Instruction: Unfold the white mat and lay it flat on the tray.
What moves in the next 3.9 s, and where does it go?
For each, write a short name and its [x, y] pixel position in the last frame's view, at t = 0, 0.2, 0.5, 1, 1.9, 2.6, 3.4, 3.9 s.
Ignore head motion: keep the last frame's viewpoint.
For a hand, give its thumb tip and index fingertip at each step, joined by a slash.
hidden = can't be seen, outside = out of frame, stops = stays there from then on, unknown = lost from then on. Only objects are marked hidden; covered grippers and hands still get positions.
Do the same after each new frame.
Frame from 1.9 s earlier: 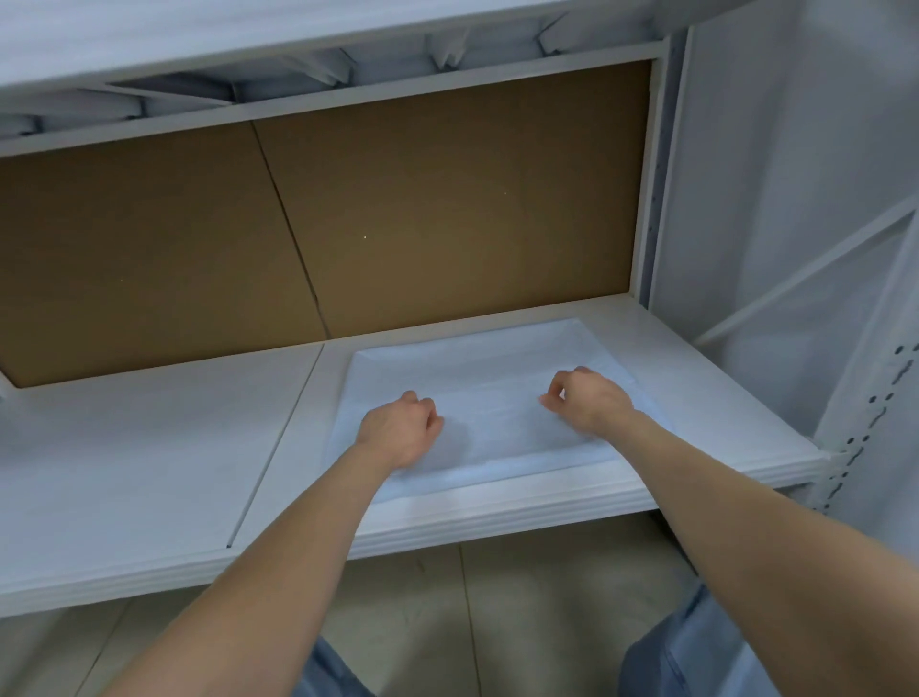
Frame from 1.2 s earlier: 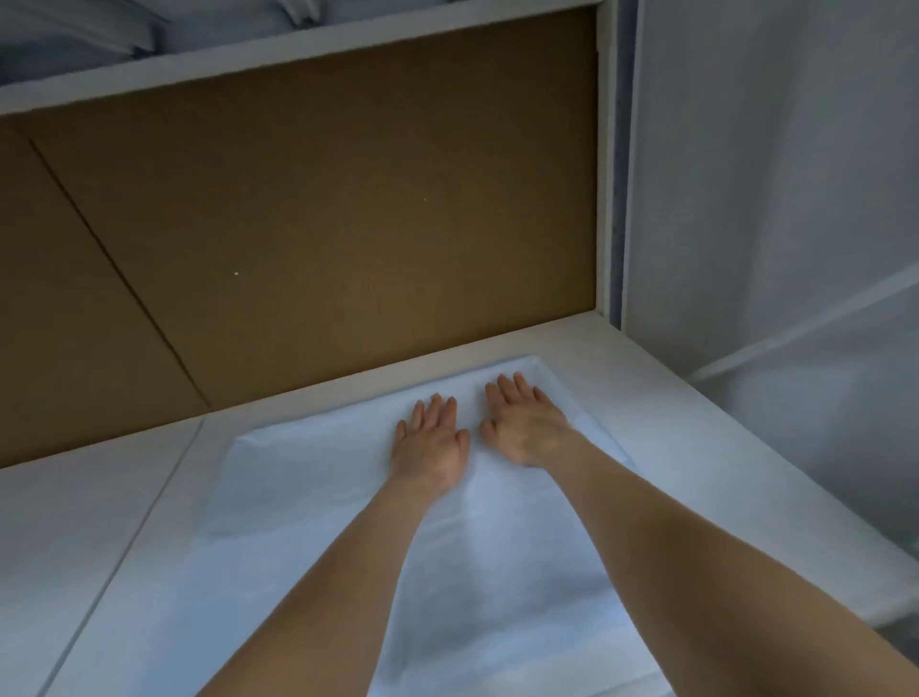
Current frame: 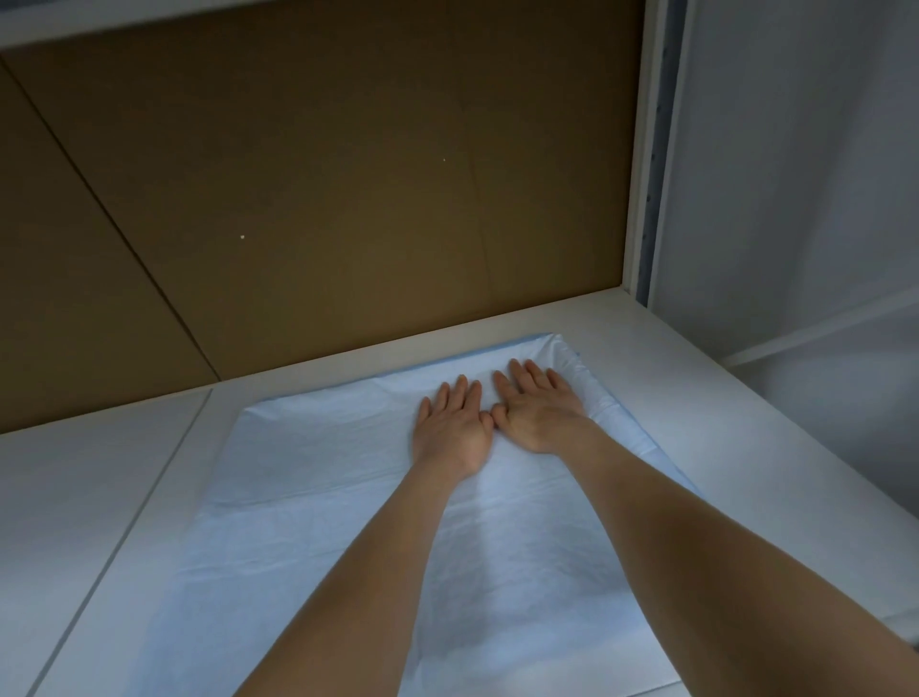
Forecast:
left hand: [483, 406]/[475, 377] [468, 404]/[473, 377] [412, 414]/[404, 377] [399, 425]/[391, 392] [392, 426]/[392, 397] [322, 438]/[310, 401] [330, 450]/[316, 419] [330, 445]/[323, 412]
right hand: [493, 400]/[497, 366] [494, 395]/[495, 363] [463, 400]/[466, 360] [418, 422]/[423, 386] [417, 425]/[423, 388] [350, 444]/[363, 402] [350, 452]/[363, 412] [355, 444]/[371, 405]

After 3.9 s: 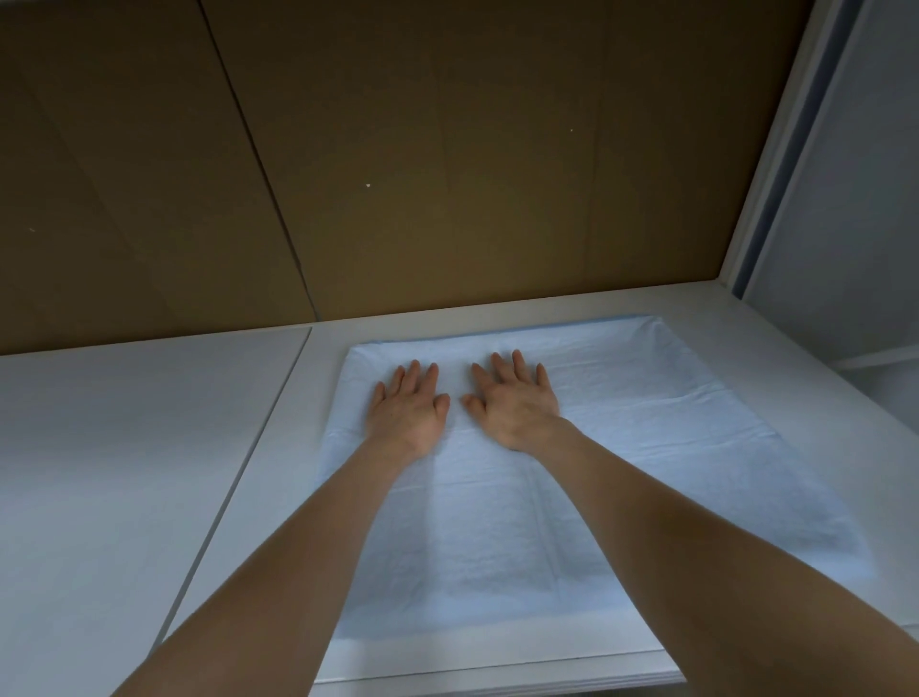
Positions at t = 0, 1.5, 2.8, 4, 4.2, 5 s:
left hand: [440, 391]/[430, 361] [452, 460]/[437, 418] [565, 442]/[549, 395] [621, 450]/[606, 408] [620, 450]/[605, 409] [483, 424]/[470, 389]
right hand: [466, 393]/[476, 361] [475, 462]/[483, 418] [603, 434]/[612, 387] [631, 445]/[628, 404] [630, 443]/[629, 404] [530, 419]/[536, 380]

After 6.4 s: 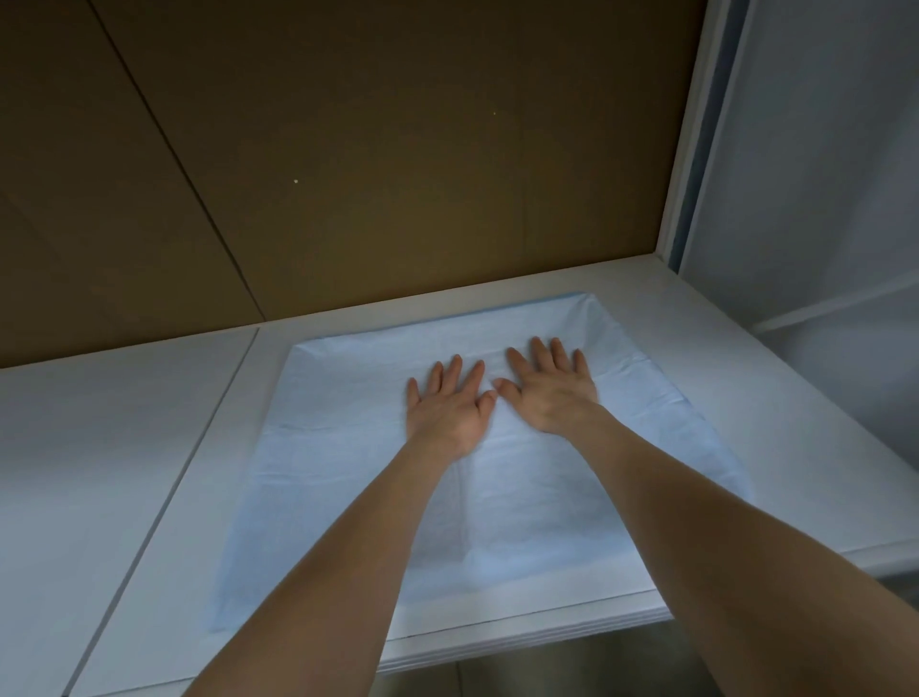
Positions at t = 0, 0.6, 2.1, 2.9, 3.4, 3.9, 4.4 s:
pale blue-white mat: [467, 438] [467, 438] [467, 438] [467, 438] [464, 450] [470, 448] [479, 416]
left hand: [486, 388]/[478, 357] [486, 386]/[477, 357] [430, 447]/[415, 407] [382, 514]/[382, 481] [329, 572]/[349, 534] [308, 573]/[328, 540] [332, 532]/[343, 508]
right hand: [498, 377]/[511, 344] [499, 376]/[512, 343] [475, 445]/[489, 396] [468, 517]/[494, 468] [485, 545]/[484, 517] [574, 522]/[553, 493] [589, 481]/[569, 461]

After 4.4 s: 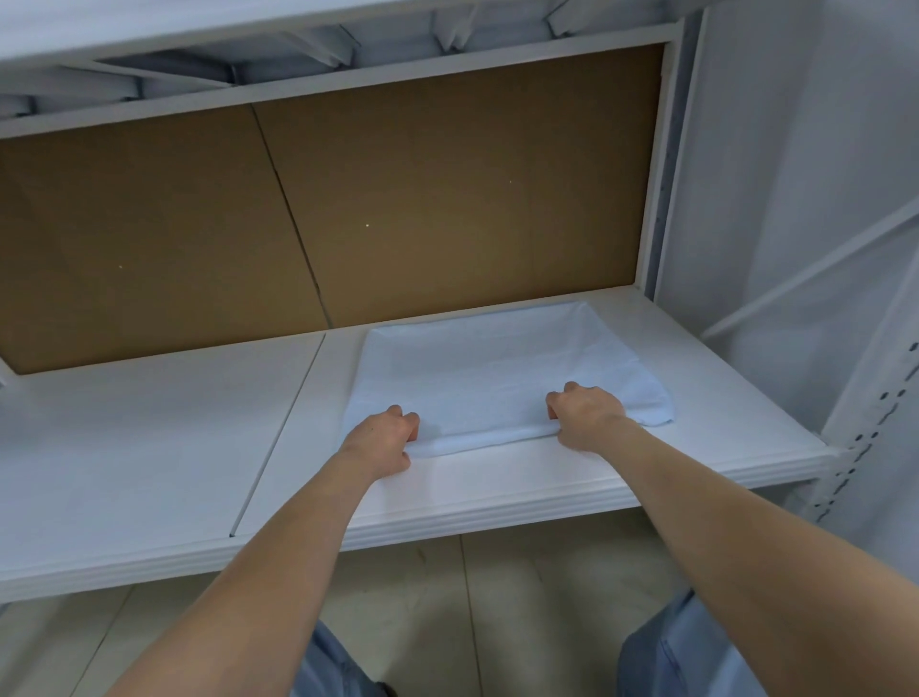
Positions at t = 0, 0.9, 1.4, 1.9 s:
left hand: [398, 449]/[405, 437] [430, 450]/[433, 436] [440, 455]/[434, 434] [384, 241]/[387, 249]
right hand: [571, 420]/[559, 411] [626, 411]/[614, 398] [587, 408]/[574, 400] [584, 296]/[560, 275]

